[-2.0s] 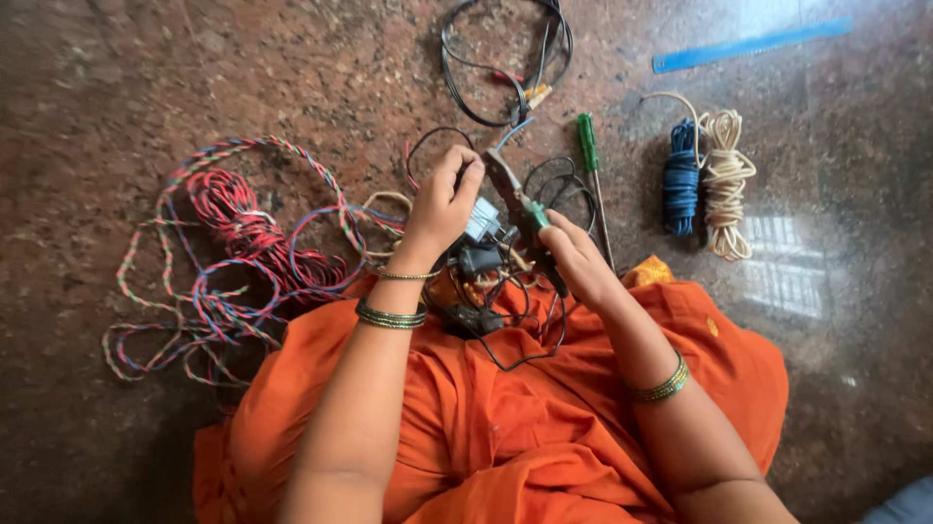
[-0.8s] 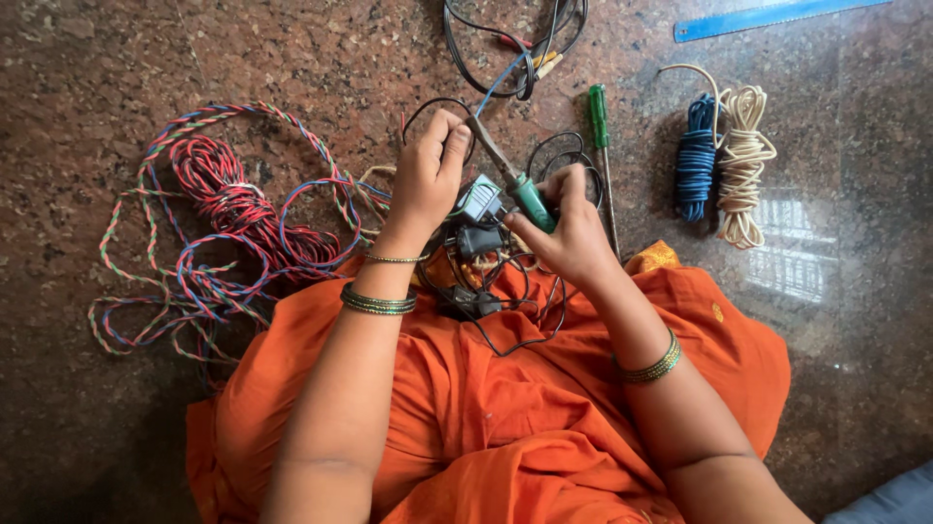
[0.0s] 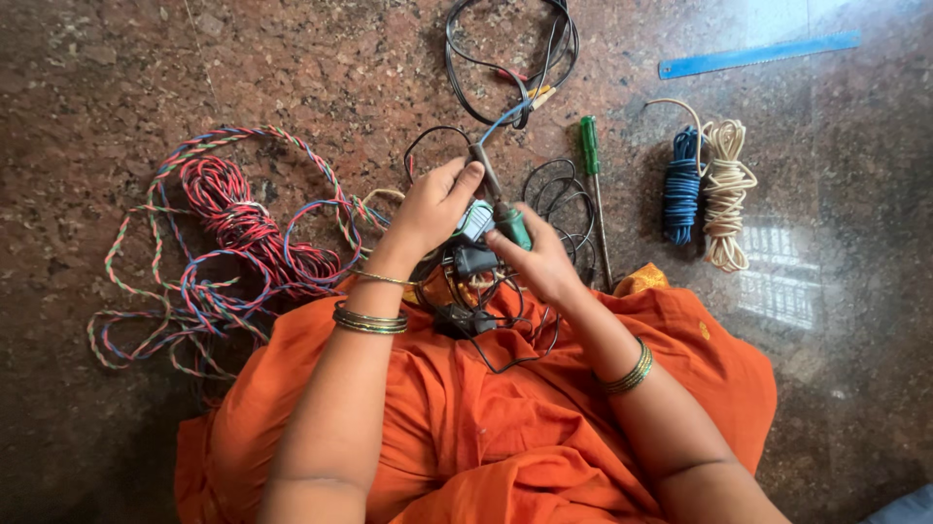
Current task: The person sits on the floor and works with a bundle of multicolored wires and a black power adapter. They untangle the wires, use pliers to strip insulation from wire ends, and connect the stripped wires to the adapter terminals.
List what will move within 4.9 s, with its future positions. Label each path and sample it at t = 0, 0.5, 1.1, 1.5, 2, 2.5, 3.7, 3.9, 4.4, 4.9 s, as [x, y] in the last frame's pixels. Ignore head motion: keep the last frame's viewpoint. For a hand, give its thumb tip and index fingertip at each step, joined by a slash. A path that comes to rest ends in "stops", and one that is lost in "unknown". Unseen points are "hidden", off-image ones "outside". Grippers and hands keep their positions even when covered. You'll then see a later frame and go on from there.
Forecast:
green-handled pliers: [503, 211] [481, 228] [500, 208] [489, 217] [474, 230] [464, 226] [412, 283] [417, 282] [407, 294] [410, 293]
short blue wire: [497, 124] [462, 143] [486, 119] [470, 140] [453, 143] [431, 139] [350, 192] [368, 185] [361, 195] [366, 198]
left hand: [476, 165]/[472, 184] [423, 142]/[435, 183] [442, 146]/[459, 164] [431, 147]/[450, 175] [421, 149]/[441, 178] [389, 142]/[408, 173] [316, 211]/[342, 234] [293, 195]/[316, 237] [289, 201]/[324, 236] [304, 196]/[331, 235]
right hand: [494, 239]/[501, 231] [470, 252]/[477, 263] [479, 240]/[489, 226] [470, 247]/[501, 230] [470, 248]/[473, 261] [453, 255]/[480, 218] [414, 304]/[401, 321] [418, 321]/[437, 276] [409, 333]/[410, 286] [417, 331]/[416, 317]

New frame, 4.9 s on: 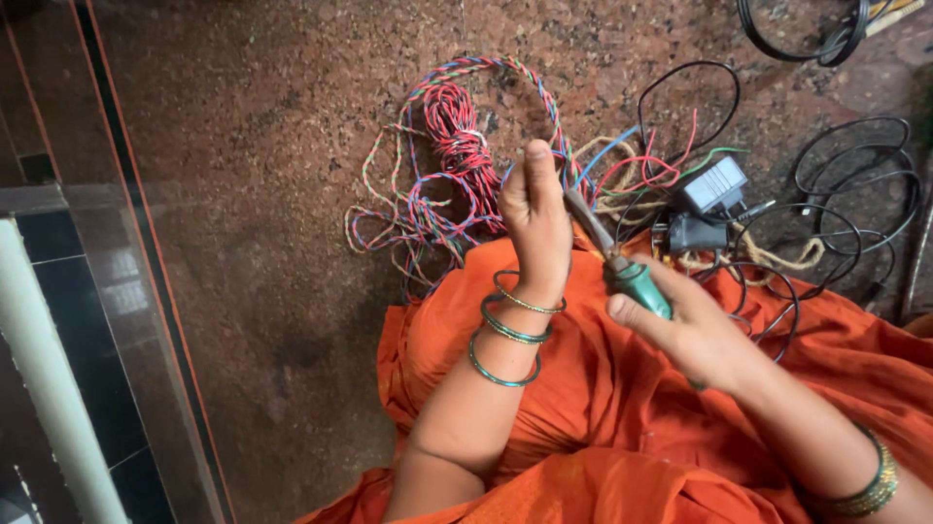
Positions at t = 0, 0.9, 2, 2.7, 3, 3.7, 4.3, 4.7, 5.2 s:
green-handled pliers: [617, 265] [634, 254] [644, 256] [646, 258] [649, 255] [650, 247] [658, 202] [652, 192] [668, 180]
short blue wire: [598, 157] [589, 160] [621, 142] [615, 128] [614, 130] [624, 124] [639, 115] [604, 124] [622, 115]
left hand: [538, 149]/[553, 191] [526, 129]/[542, 177] [549, 150]/[567, 186] [564, 151]/[571, 178] [568, 150]/[575, 176] [576, 146]/[576, 182] [600, 127]/[597, 136] [602, 116]/[598, 114] [614, 105]/[609, 106]
right hand: [614, 306]/[615, 290] [638, 287]/[630, 270] [655, 289]/[636, 276] [648, 291]/[642, 279] [642, 292]/[642, 276] [629, 286]/[677, 255] [652, 244]/[656, 201] [676, 211]/[662, 194] [678, 223]/[699, 178]

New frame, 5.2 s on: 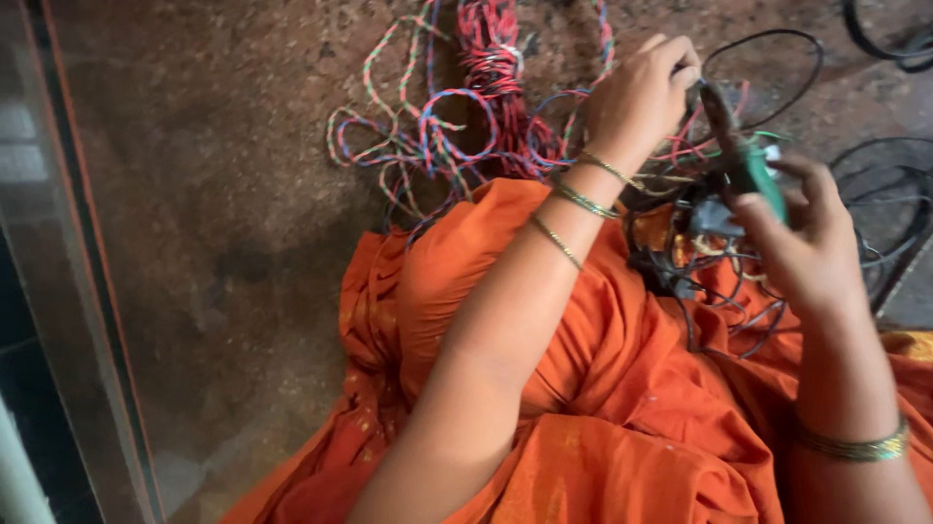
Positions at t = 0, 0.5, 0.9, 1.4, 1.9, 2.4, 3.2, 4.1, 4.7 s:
green-handled pliers: [741, 156] [739, 153] [747, 151] [783, 148] [836, 124] [857, 132] [768, 114] [720, 123] [712, 123]
short blue wire: [703, 80] [709, 72] [744, 74] [720, 67] [736, 69] [729, 61] [727, 87] [708, 86] [748, 93]
left hand: [699, 68]/[692, 68] [702, 60]/[689, 59] [695, 63]/[684, 62] [675, 51]/[667, 50] [673, 71]/[679, 65] [669, 70]/[673, 67] [665, 65]/[667, 66] stops
right hand: [743, 200]/[767, 161] [771, 189]/[739, 197] [748, 207]/[775, 194] [788, 192]/[796, 173] [880, 237]/[860, 202] [899, 246]/[863, 198] [761, 184]/[771, 178] [719, 184]/[738, 188] [710, 186]/[729, 185]

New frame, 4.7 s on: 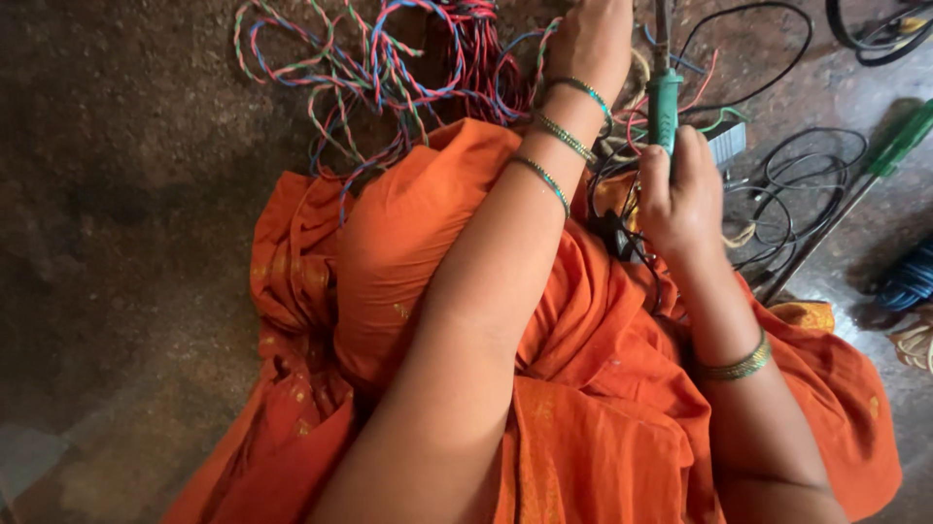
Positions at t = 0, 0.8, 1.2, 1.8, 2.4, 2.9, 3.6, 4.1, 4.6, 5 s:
green-handled pliers: [663, 82] [658, 98] [672, 78] [667, 86] [679, 85] [670, 101] [680, 83] [671, 88] [732, 76] [692, 118]
short blue wire: [682, 61] [675, 64] [654, 36] [652, 36] hidden hidden hidden [698, 43] [682, 37] [688, 45]
left hand: [611, 11]/[613, 16] [614, 12]/[615, 17] [612, 12]/[612, 21] [620, 10]/[618, 19] [631, 13]/[626, 21] [629, 11]/[623, 19] [633, 11]/[629, 13] [633, 10]/[629, 13] [628, 15]/[623, 20] [628, 17]/[624, 26]
right hand: [652, 147]/[666, 149] [648, 154]/[666, 165] [659, 143]/[676, 142] [657, 156]/[719, 106] [657, 156]/[723, 98] [655, 169]/[713, 104] [658, 162]/[716, 96] [661, 166]/[716, 91] [724, 147]/[762, 84] [739, 149]/[715, 138]

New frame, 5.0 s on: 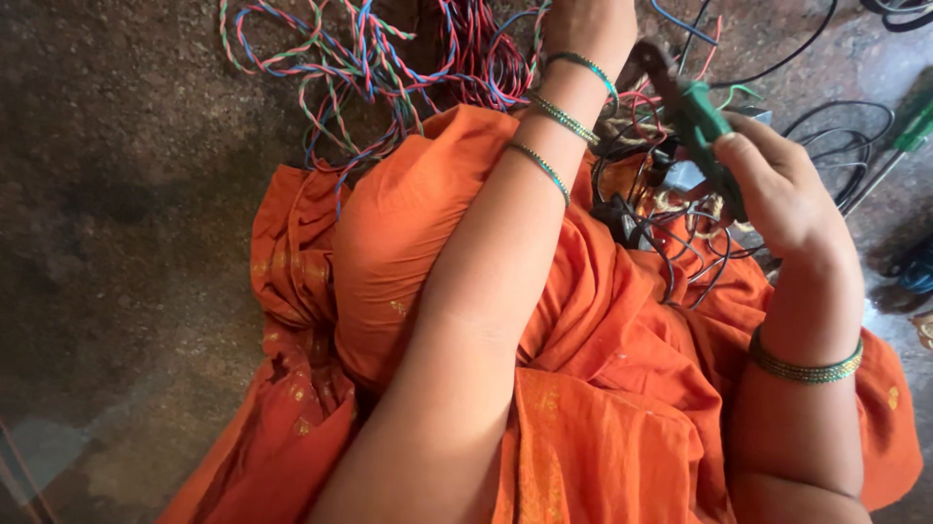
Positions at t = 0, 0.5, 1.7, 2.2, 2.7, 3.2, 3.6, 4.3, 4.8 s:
green-handled pliers: [685, 102] [708, 38] [706, 19] [712, 13] [695, 15] [680, 20] [697, 3] [683, 10] outside
left hand: outside/[612, 6] outside/[611, 0] outside stops
right hand: [734, 133]/[709, 121] [760, 96]/[807, 39] outside outside outside outside outside outside outside

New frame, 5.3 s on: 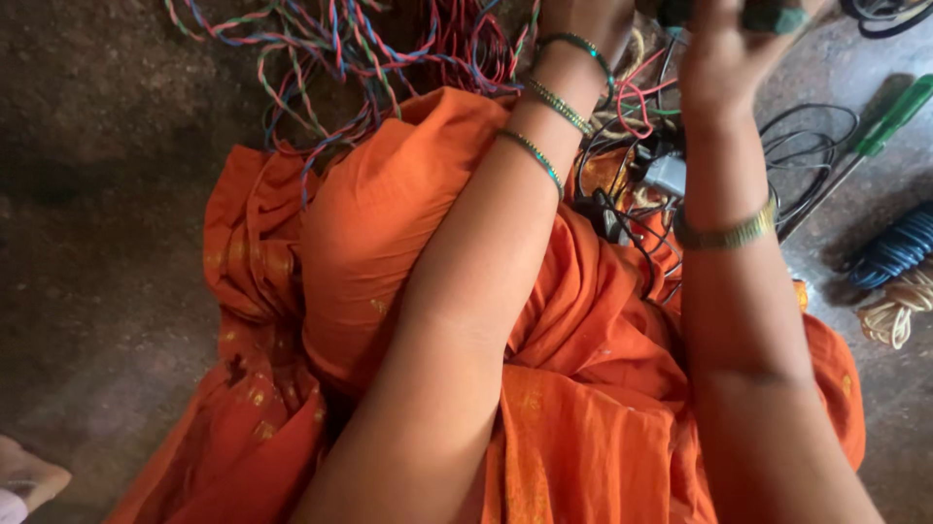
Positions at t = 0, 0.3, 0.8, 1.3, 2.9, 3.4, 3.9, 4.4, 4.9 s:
green-handled pliers: [679, 12] [675, 17] [719, 26] [721, 18] [669, 23] [667, 29] [742, 36] [763, 232] [756, 206]
short blue wire: hidden hidden hidden hidden hidden hidden [639, 52] [682, 25] [752, 106]
right hand: outside outside outside outside [704, 0]/outside [711, 8]/outside [839, 7]/[849, 14] [727, 220]/[758, 212] [738, 210]/[754, 191]

